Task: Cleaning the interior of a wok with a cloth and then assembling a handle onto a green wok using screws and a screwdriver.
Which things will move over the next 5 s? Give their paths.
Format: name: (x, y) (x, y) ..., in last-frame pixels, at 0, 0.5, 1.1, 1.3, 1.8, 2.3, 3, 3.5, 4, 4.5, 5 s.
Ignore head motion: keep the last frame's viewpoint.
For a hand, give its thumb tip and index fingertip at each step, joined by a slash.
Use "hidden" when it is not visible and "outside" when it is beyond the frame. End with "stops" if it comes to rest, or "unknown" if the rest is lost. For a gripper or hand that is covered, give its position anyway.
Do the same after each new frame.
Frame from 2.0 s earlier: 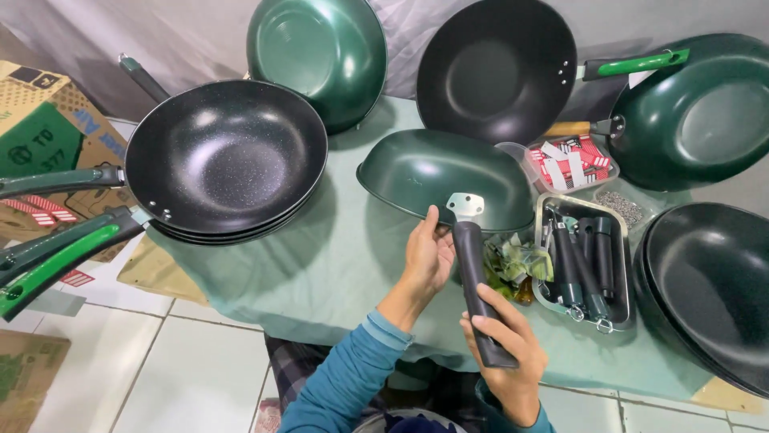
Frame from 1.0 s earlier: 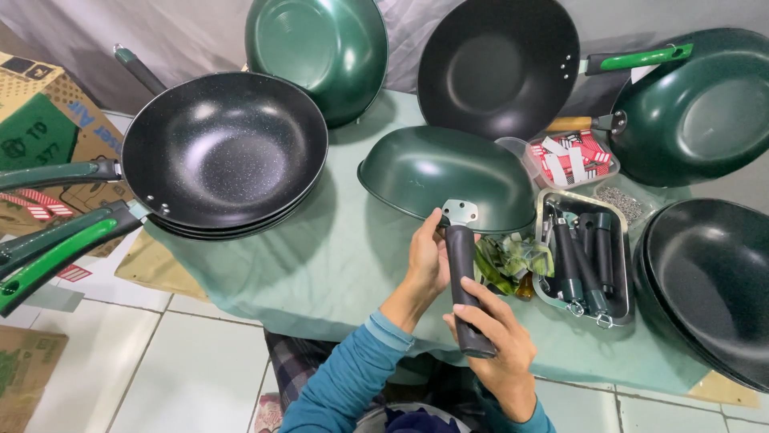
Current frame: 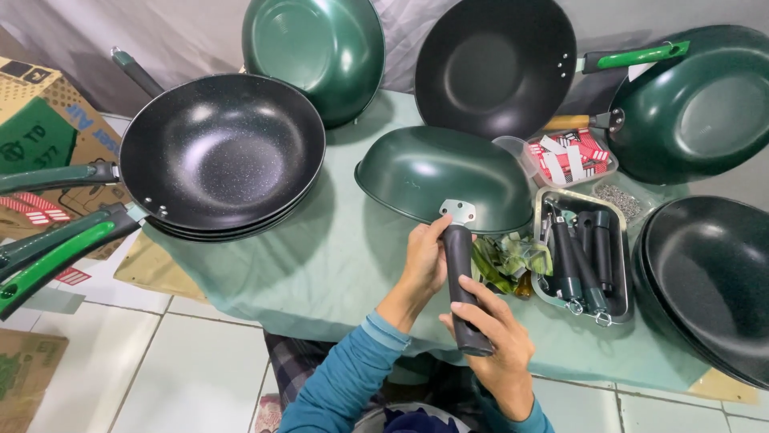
black handle with metal bracket: (463, 281) (461, 281) (457, 282) (454, 284) (454, 289) (454, 288) (442, 274) (441, 265) stops
round clear plastic tub of screws: (513, 156) (513, 156) (513, 156) (513, 156) (513, 156) (513, 156) (513, 156) (517, 152) (517, 156) (578, 174) (538, 267)
left hand: (451, 214)/(456, 232) (449, 218)/(450, 237) (449, 215)/(445, 236) (448, 216)/(444, 239) (448, 220)/(447, 243) (450, 219)/(449, 240) (442, 206)/(434, 234) (442, 200)/(425, 221) (444, 198)/(426, 219) (442, 199)/(425, 220) (443, 200)/(429, 225)
right hand: (443, 323)/(455, 305) (444, 321)/(454, 303) (439, 324)/(450, 305) (436, 329)/(448, 308) (446, 325)/(452, 300) (438, 321)/(454, 292) (538, 256)/(536, 246) (520, 171)/(522, 153) (506, 187)/(507, 182) (585, 203)/(578, 196) (547, 322)/(536, 302)

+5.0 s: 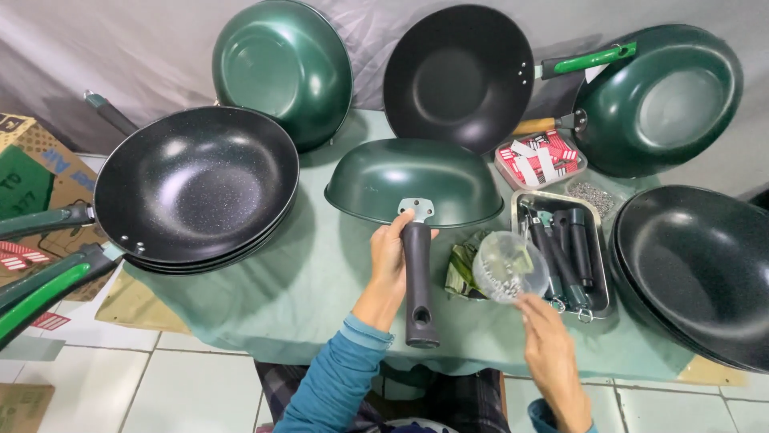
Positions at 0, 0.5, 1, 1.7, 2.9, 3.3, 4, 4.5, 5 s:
small green wok: (415, 182) (413, 184) (410, 193) (409, 203) stops
black handle with metal bracket: (418, 274) (415, 280) (412, 295) (413, 314) (420, 317) (417, 306) (424, 306) stops
round clear plastic tub of screws: (511, 267) (473, 284) (426, 285) stops
left hand: (412, 210)/(401, 236) (412, 214)/(407, 238) (410, 232)/(395, 250) (414, 243)/(400, 263) (419, 244)/(407, 262) (418, 234)/(405, 253) stops
right hand: (528, 321)/(516, 302) (483, 327)/(475, 310) (500, 294)/(480, 288) (461, 279)/(469, 283) (473, 282)/(475, 286) (473, 269)/(473, 266) (474, 269)/(472, 258) (440, 238)/(442, 224) (436, 236)/(437, 222)

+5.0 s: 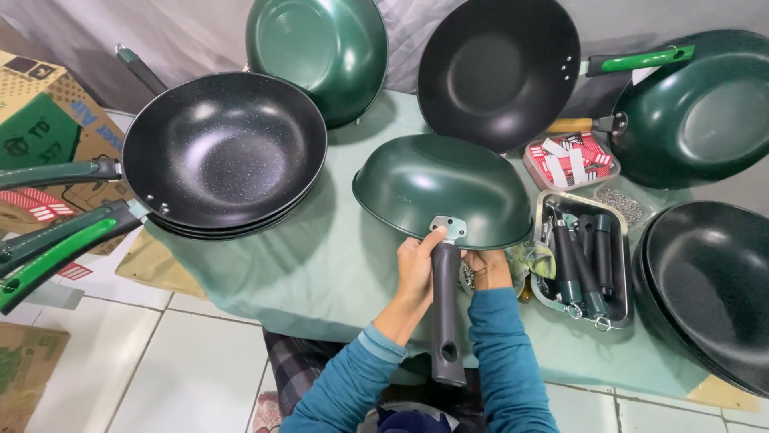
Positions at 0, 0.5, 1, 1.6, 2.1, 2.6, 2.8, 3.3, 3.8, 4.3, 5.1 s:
black handle with metal bracket: (446, 301) (448, 300) (450, 302) (449, 302) (445, 302) (443, 300) (440, 297) (439, 297) (437, 300) (432, 300) (392, 268)
left hand: (451, 226)/(433, 243) (443, 227)/(429, 242) (450, 228)/(437, 242) (449, 226)/(435, 240) (450, 227)/(434, 243) (448, 226)/(432, 243) (446, 223)/(430, 240) (446, 225)/(430, 243) (444, 225)/(430, 245) (445, 226)/(430, 251) (435, 212)/(420, 237)
right hand: (460, 227)/(462, 213) (483, 263)/(484, 245) (497, 286)/(498, 266) (498, 292)/(499, 271) (497, 295)/(498, 273) (452, 238)/(453, 215) (451, 241)/(453, 218) (479, 281)/(475, 284) (454, 234)/(450, 221) (453, 240)/(453, 227) (434, 227)/(443, 213)

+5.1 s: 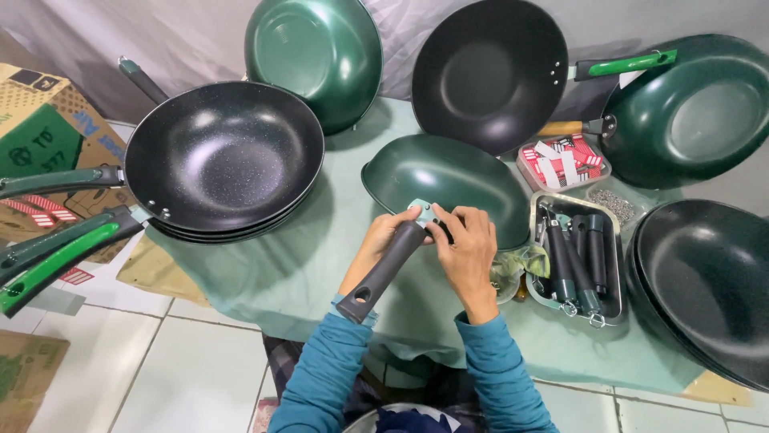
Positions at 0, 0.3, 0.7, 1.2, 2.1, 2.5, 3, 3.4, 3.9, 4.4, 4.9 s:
black handle with metal bracket: (388, 262) (387, 263) (383, 261) (388, 265) (392, 266) (398, 268) (403, 271) stops
left hand: (429, 208)/(415, 232) (426, 206)/(416, 231) (416, 206)/(399, 229) (422, 209)/(407, 227) (423, 210)/(408, 230) (429, 211)/(417, 234) (433, 211)/(423, 233) stops
right hand: (429, 223)/(438, 210) (428, 224)/(435, 210) (499, 268)/(489, 262) (469, 260)/(470, 263) (488, 261)/(497, 255) (439, 212)/(433, 205) (435, 215)/(431, 211) (439, 214)/(433, 209) (438, 214)/(434, 210) stops

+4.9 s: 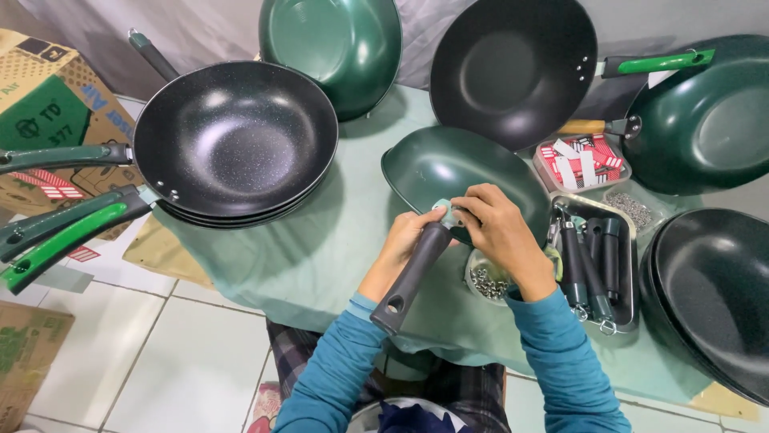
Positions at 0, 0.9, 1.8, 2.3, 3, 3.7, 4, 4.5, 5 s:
right hand: (460, 210)/(457, 206) (470, 207)/(458, 205) (482, 207)/(458, 201) (480, 208)/(458, 206) (478, 208)/(457, 207) (454, 209)/(456, 207) (454, 210)/(460, 206) (519, 269)/(507, 262) (480, 274)/(479, 275)

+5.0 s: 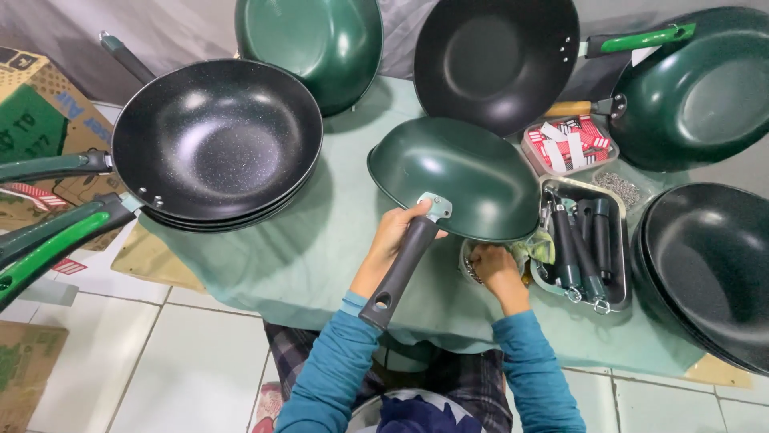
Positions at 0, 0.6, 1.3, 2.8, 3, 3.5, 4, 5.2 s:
right hand: (474, 262)/(473, 263) (479, 262)/(474, 263) (482, 257)/(474, 249) (465, 198)/(462, 184) (462, 202)/(460, 189) (459, 205)/(463, 190) (457, 208)/(456, 197) (463, 207)/(465, 195)

